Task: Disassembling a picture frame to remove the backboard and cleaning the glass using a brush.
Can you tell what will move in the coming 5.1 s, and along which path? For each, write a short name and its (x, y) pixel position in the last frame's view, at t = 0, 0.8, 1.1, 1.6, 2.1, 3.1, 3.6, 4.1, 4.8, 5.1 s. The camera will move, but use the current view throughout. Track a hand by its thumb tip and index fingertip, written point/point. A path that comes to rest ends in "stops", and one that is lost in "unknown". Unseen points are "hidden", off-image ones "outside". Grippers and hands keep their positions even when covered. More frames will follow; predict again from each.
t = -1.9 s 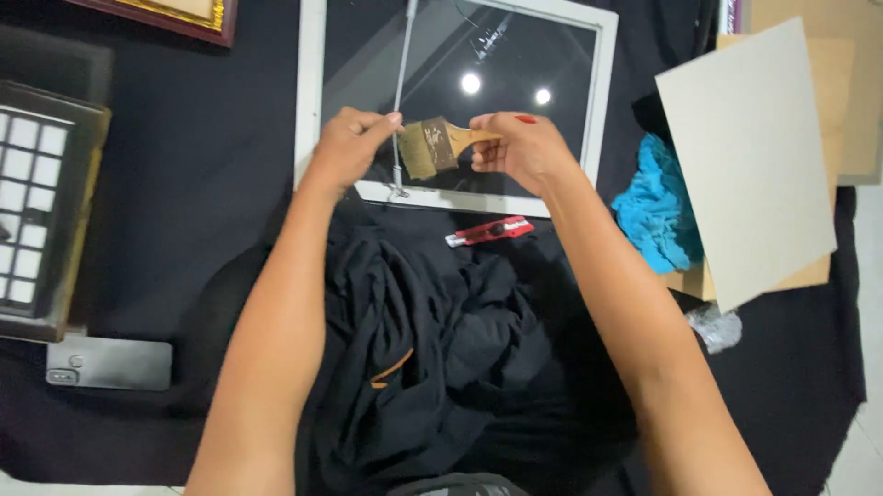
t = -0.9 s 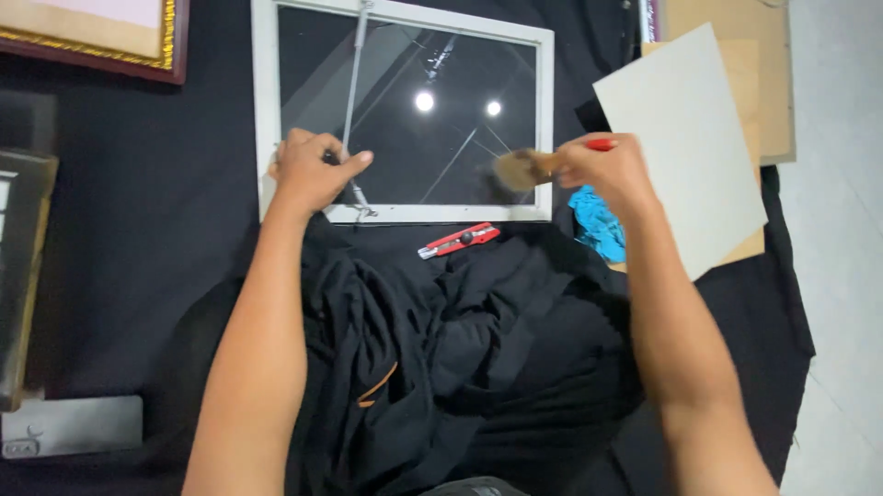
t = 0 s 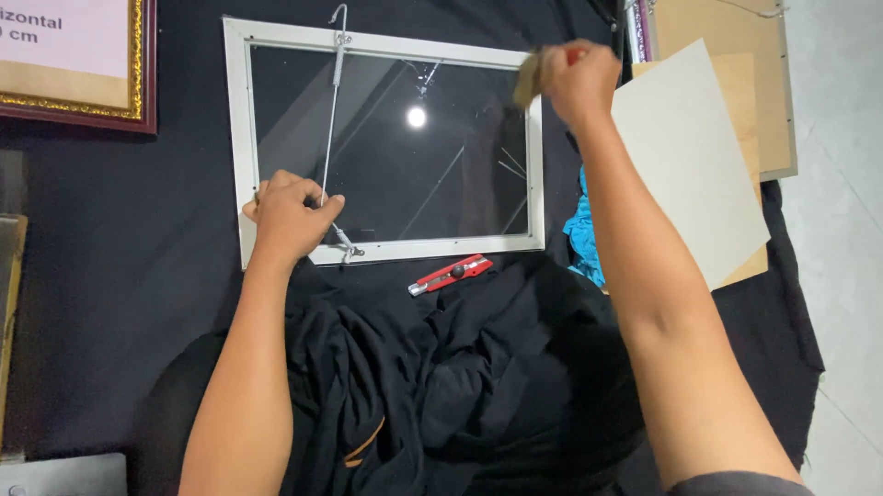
wooden paintbrush with red handle tip: (544, 69) (468, 71) (330, 91) (429, 84) (514, 64) (489, 222) (277, 170) (263, 142) (243, 24) (248, 41)
left hand: (339, 204)/(323, 214) (334, 192)/(327, 201) (325, 191)/(324, 203) (325, 191)/(326, 194) (325, 193)/(322, 199) (320, 183)/(322, 172) (172, 137)/(173, 127) (174, 134)/(159, 127) stops
right hand: (554, 58)/(555, 67) (479, 80)/(476, 70) (342, 113)/(334, 94) (440, 98)/(434, 88) (535, 60)/(541, 55) (504, 214)/(503, 211) (295, 164)/(286, 153) (271, 110)/(278, 121) (251, 17)/(258, 16) (262, 21)/(269, 25)

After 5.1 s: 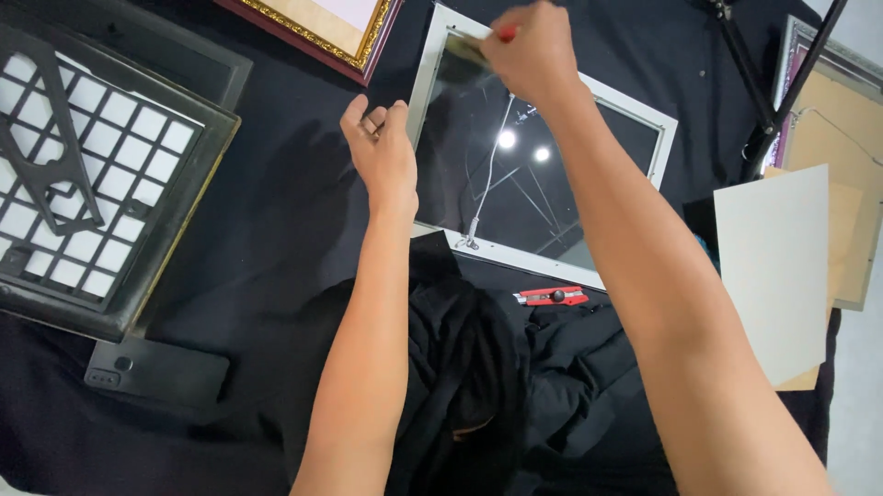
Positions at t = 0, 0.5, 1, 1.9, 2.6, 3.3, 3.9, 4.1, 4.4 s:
wooden paintbrush with red handle tip: (477, 48) (482, 52) hidden hidden outside outside outside outside outside
left hand: (396, 110)/(366, 98) (394, 110)/(364, 100) (389, 116)/(360, 104) (493, 252)/(469, 249) (499, 239)/(471, 230) (475, 202)/(452, 188) (433, 174)/(394, 151) (432, 175)/(390, 151) (434, 174)/(386, 149)
right hand: (502, 37)/(504, 42) (512, 42)/(515, 44) (480, 188)/(486, 200) (581, 235)/(586, 244) (647, 264)/(652, 272) (671, 273)/(661, 276) (664, 255)/(658, 264) (641, 261)/(631, 259) (670, 239)/(665, 235)

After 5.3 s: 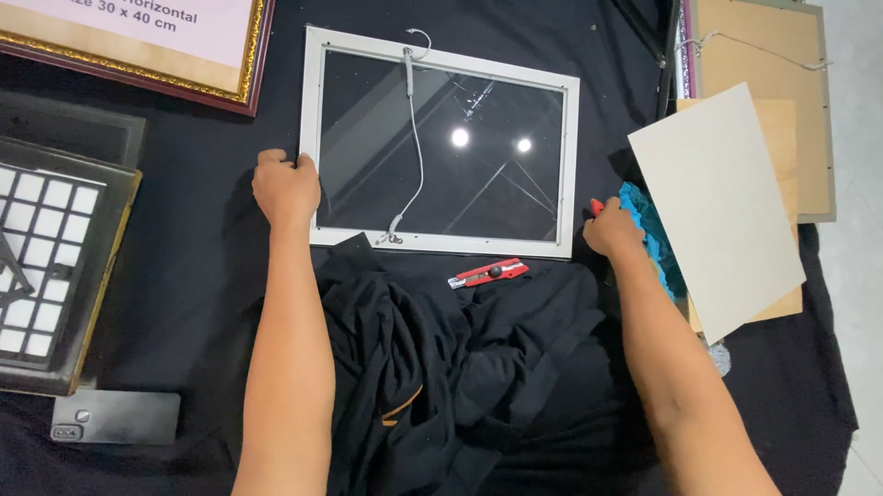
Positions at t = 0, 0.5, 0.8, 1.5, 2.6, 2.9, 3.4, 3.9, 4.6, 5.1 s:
wooden paintbrush with red handle tip: (599, 212) (654, 235) stops
white picture frame with glass and hanging cord: (440, 149) (440, 151) (445, 156) (489, 128) (490, 139) (496, 140) (491, 135) (491, 138) stops
left hand: (299, 156)/(281, 156) (320, 162)/(288, 163) (319, 147)/(290, 166) (314, 137)/(321, 163) (308, 133)/(317, 163) (312, 134)/(321, 165) (310, 133)/(321, 168) (308, 136)/(319, 167) stops
right hand: (593, 220)/(609, 210) (553, 205)/(573, 202) (567, 175)/(579, 194) (647, 162)/(628, 161) (656, 140)/(617, 147) (664, 140)/(626, 140) (662, 146)/(629, 131) (665, 152)/(630, 141) (651, 148)/(622, 140) (658, 145)/(621, 137)

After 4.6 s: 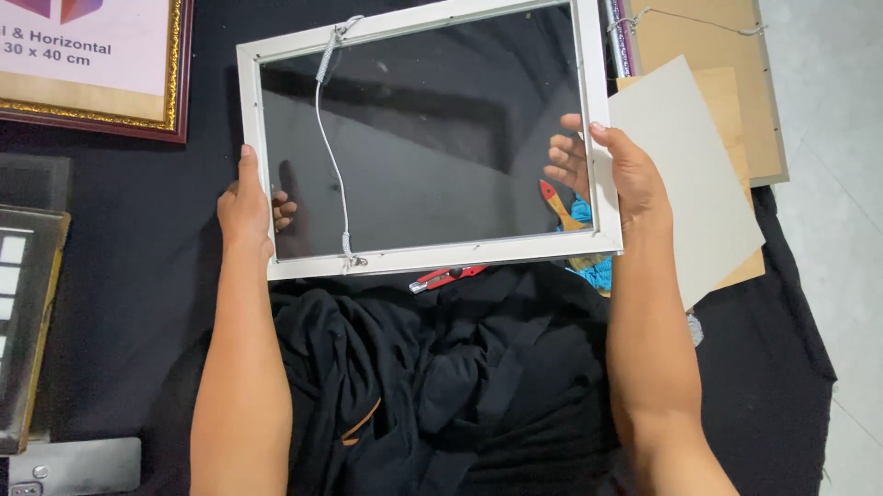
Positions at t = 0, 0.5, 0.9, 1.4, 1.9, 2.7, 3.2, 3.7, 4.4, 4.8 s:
white picture frame with glass and hanging cord: (426, 135) (424, 136) (423, 134) (423, 134) (412, 131) (393, 139) (398, 136) (391, 135) (409, 128) (409, 128)
left hand: (245, 149)/(263, 180) (246, 148)/(261, 180) (246, 149)/(262, 181) (244, 149)/(259, 180) (253, 155)/(251, 164) (243, 148)/(229, 155) (245, 157)/(237, 145) (248, 156)/(229, 161) (241, 142)/(260, 164) (245, 147)/(263, 161)
right hand: (596, 122)/(567, 117) (601, 118)/(566, 113) (602, 118)/(570, 113) (598, 121)/(571, 114) (561, 125)/(553, 151) (546, 128)/(553, 153) (553, 128)/(541, 148) (550, 126)/(546, 153) (560, 112)/(554, 140) (565, 110)/(556, 142)

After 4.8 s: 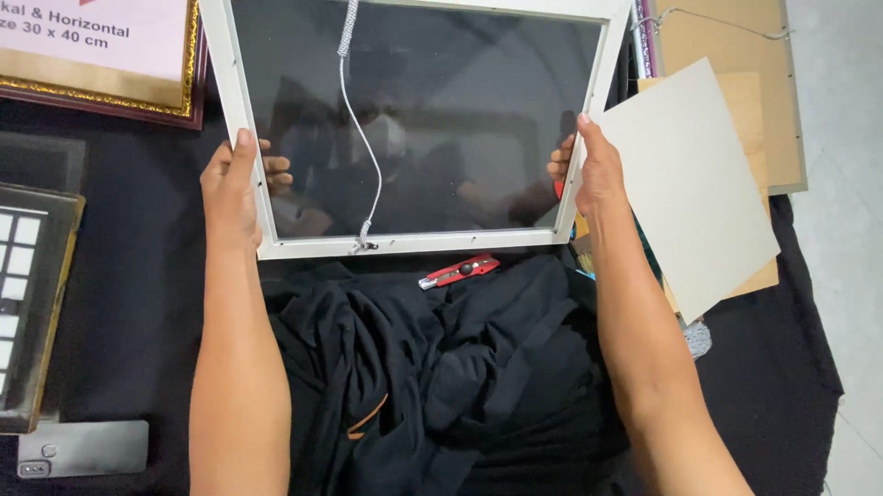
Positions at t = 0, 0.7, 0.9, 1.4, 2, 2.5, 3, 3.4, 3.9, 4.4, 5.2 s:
wooden paintbrush with red handle tip: (579, 230) (579, 230) (579, 230) (579, 230) (579, 230) (579, 230) (579, 230) (579, 230) hidden hidden (609, 188)
white picture frame with glass and hanging cord: (418, 121) (417, 120) (416, 125) (395, 148) (392, 158) (397, 157) (395, 149) (405, 148) (388, 133) stops
left hand: (243, 132)/(262, 147) (247, 135)/(259, 132) (245, 147)/(259, 133) (210, 152)/(242, 134) (208, 156)/(242, 136) (215, 162)/(246, 139) (215, 165)/(245, 136) (241, 180)/(252, 145) (256, 186)/(253, 147) (254, 183)/(252, 147) (234, 149)/(203, 142)
right hand: (584, 112)/(571, 144) (586, 115)/(572, 144) (591, 122)/(577, 140) (572, 148)/(560, 146) (557, 162)/(538, 163) (560, 162)/(545, 157) (566, 162)/(548, 153) (568, 160)/(557, 148) (532, 157)/(533, 138) (537, 141)/(539, 135) (606, 173)/(617, 174)

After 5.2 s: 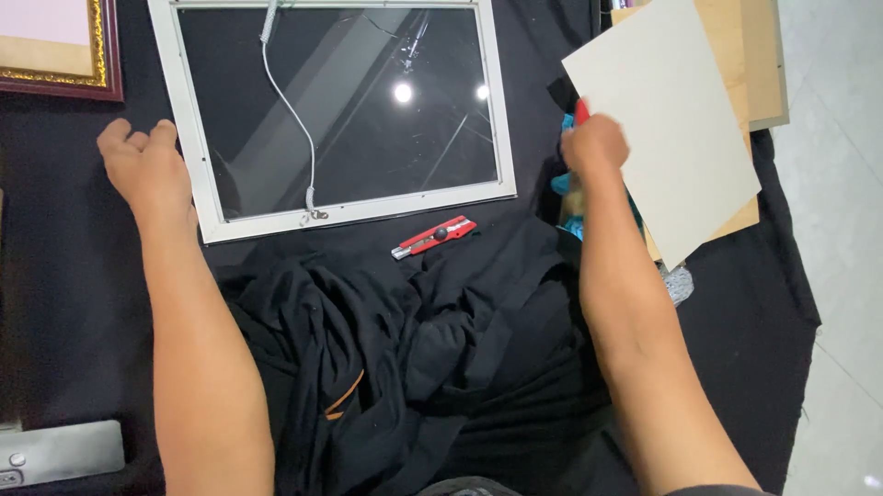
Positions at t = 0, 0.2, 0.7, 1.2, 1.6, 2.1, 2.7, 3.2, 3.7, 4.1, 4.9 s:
wooden paintbrush with red handle tip: (579, 152) (618, 95) (505, 104) (480, 110) (436, 131) outside outside outside outside (40, 9) outside
left hand: (165, 128)/(128, 120) (170, 129)/(134, 121) (174, 131)/(142, 122) (175, 132)/(145, 125) (180, 126)/(153, 120) (175, 116)/(151, 111) (174, 114)/(154, 110) (177, 110)/(159, 107) (177, 108)/(159, 106) (113, 106)/(130, 106) (48, 107)/(76, 93)
right hand: (577, 136)/(589, 136) (615, 86)/(626, 83) (509, 117)/(508, 120) (519, 102)/(520, 113) (494, 104)/(507, 111) outside outside outside outside (408, 22)/(395, 13) (248, 151)/(221, 144)

